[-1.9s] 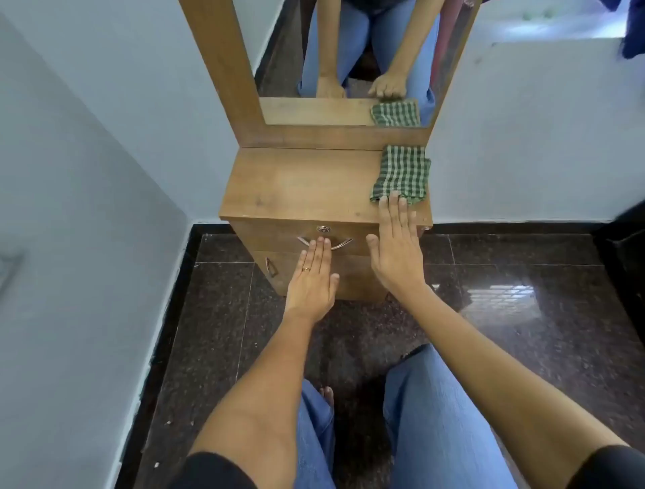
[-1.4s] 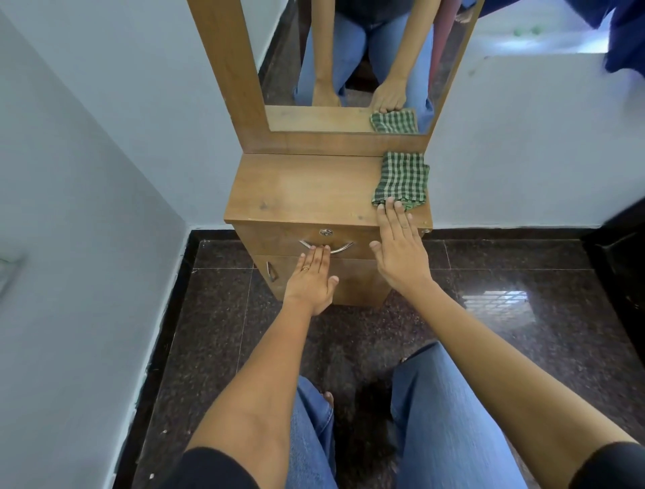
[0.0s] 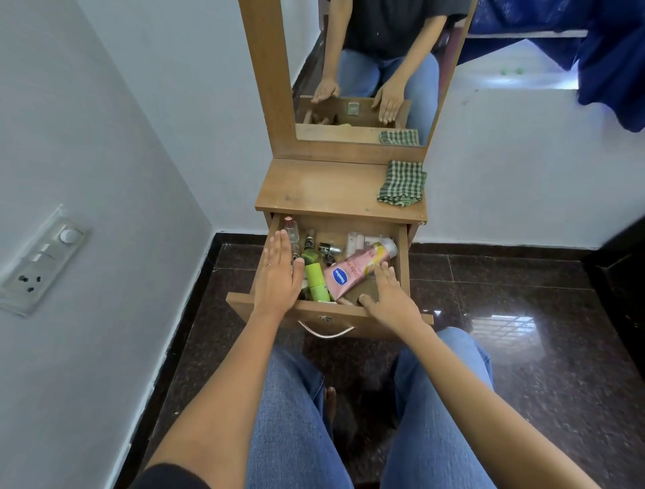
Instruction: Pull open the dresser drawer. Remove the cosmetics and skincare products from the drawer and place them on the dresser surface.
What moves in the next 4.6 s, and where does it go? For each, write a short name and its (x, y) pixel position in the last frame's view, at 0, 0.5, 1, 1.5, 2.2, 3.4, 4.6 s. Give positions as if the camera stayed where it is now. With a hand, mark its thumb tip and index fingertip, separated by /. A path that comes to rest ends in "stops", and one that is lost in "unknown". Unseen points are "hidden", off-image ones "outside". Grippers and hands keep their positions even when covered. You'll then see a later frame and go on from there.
lime green bottle: (316, 282) (316, 282) (308, 287) (299, 192) (273, 150) stops
clear perfume bottle with pink cap: (291, 233) (291, 233) (291, 233) (291, 233) (291, 233) (286, 240) (287, 152)
left hand: (298, 256)/(281, 231) (271, 259)/(251, 244) (274, 260)/(259, 246) stops
right hand: (362, 294)/(376, 262) (358, 296)/(357, 279) (303, 297)/(321, 282) (301, 211)/(314, 199) (277, 169)/(286, 154) (284, 248)/(293, 228) (287, 173)/(294, 159)

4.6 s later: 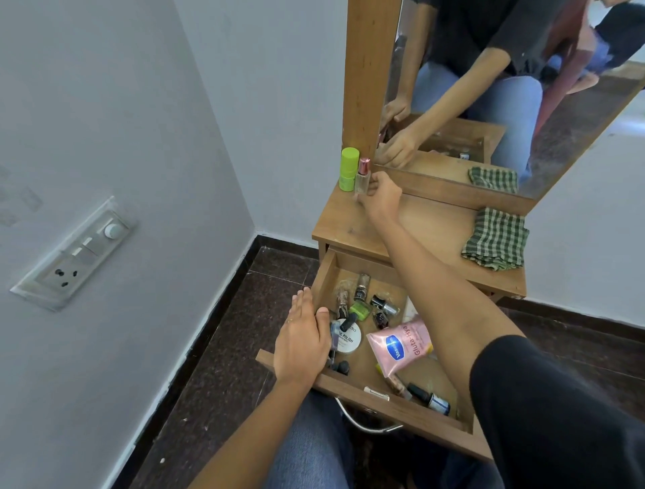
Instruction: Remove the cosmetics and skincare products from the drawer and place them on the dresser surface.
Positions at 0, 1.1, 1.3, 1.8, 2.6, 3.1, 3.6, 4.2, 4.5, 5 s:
green nail polish with black cap: (356, 314) (352, 317) (352, 317) (376, 226) (375, 183) stops
glitter nail polish with dark cap: (362, 287) (362, 287) (362, 287) (362, 287) (362, 287) (362, 287) (362, 292) (372, 260) (378, 241) (382, 194)
right hand: (355, 200)/(365, 185) (371, 313)/(345, 303) (367, 316)/(350, 305) (367, 229)/(370, 226) (371, 200)/(379, 184) (367, 195)/(379, 179) (360, 287)/(360, 283) (363, 289)/(373, 280) (370, 240)/(378, 239) (378, 209)/(383, 200)

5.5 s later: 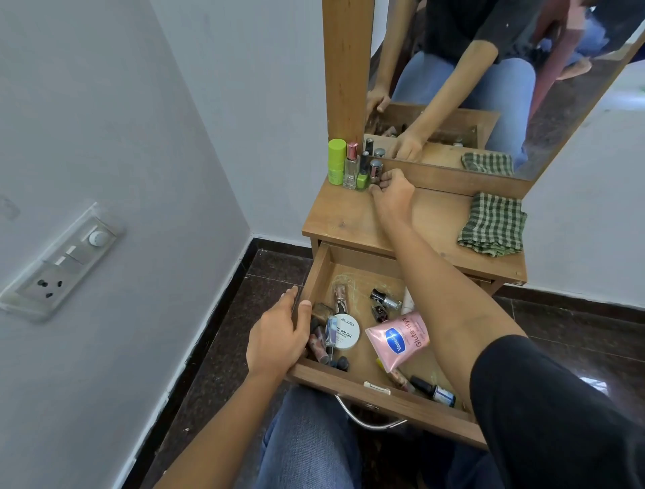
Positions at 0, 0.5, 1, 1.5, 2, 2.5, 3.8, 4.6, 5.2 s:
silver nail polish with dark cap: (385, 299) (385, 299) (383, 299) (377, 233) (392, 183) (388, 174) stops
dark nail polish with white cap: (380, 314) (380, 314) (380, 314) (380, 314) (380, 314) (380, 314) (378, 314) (381, 200) (375, 178)
right hand: (373, 186)/(379, 181) (379, 198)/(377, 195) (403, 304)/(395, 300) (376, 246)/(377, 231) (388, 197)/(393, 186) (382, 187)/(393, 182) (389, 317)/(391, 295) (380, 209)/(384, 204) (371, 193)/(382, 188)

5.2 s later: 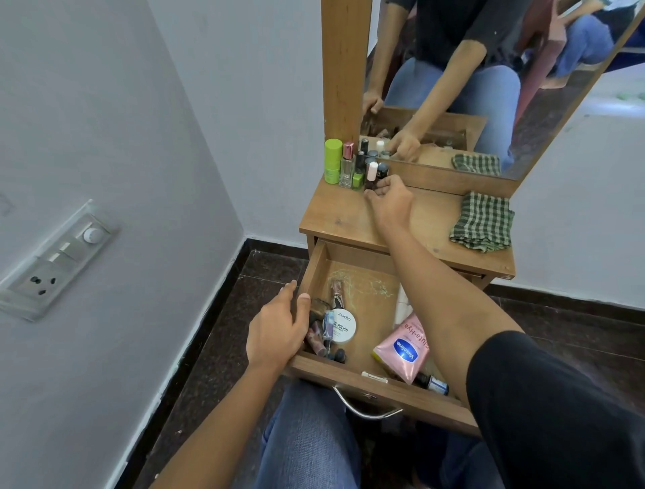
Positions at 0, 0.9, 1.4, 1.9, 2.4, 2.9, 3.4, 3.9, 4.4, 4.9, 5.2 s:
copper glitter nail polish: (338, 293) (338, 293) (334, 291) (374, 208) (383, 189) (380, 180) stops
square clear nail polish with black cap: (319, 308) (319, 308) (319, 308) (319, 308) (319, 308) (319, 308) (319, 308) (314, 315) (314, 315) (330, 293) (348, 229)
right hand: (367, 191)/(377, 187) (334, 255)/(338, 261) (328, 294)/(346, 297) (360, 211)/(364, 206) (376, 202)/(384, 192) (372, 193)/(385, 187) (371, 221)/(371, 215) (337, 304)/(313, 307) (315, 315)/(316, 306) (332, 293)/(322, 284) (351, 226)/(346, 226)

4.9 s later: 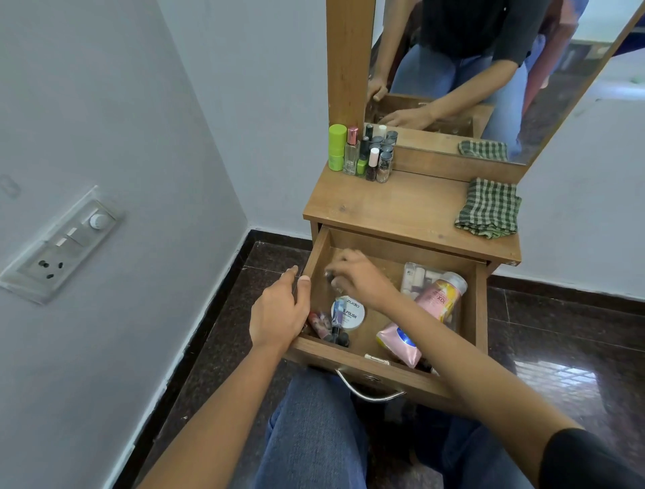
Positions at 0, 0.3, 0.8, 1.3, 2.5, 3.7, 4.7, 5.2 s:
square clear nail polish with black cap: (334, 279) (352, 213) (347, 187) (337, 166) stops
blue nail polish: (338, 314) (338, 314) (338, 314) (338, 314) (338, 314) (353, 183) (350, 163) (350, 164)
right hand: (336, 280)/(326, 271) (355, 211)/(350, 211) (346, 196)/(354, 182) (340, 184)/(342, 170) (346, 182)/(349, 173) (356, 196)/(354, 184) (355, 173)/(361, 171) (339, 265)/(331, 258)

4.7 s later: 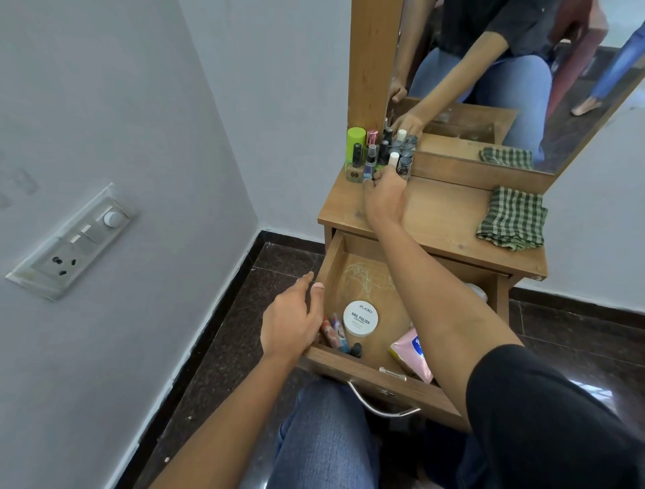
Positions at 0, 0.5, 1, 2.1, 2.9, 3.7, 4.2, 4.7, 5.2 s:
dark red nail polish with black cap: (355, 350) (355, 350) (358, 349) (380, 174) stops
small lip balm tube with blue cap: (340, 335) (340, 335) (340, 335) (340, 335) (341, 338) (386, 208) (393, 178) stops
left hand: (317, 280)/(312, 268) (315, 281)/(313, 269) (326, 299)/(327, 278) (328, 294)/(320, 270) (321, 294)/(320, 275) stops
right hand: (372, 178)/(379, 176) (354, 273)/(346, 266) (365, 354)/(354, 346) (378, 184)/(387, 181) (346, 346)/(334, 316) (376, 220)/(384, 195) (388, 192)/(402, 176) (390, 192)/(399, 182) (389, 192)/(399, 184)

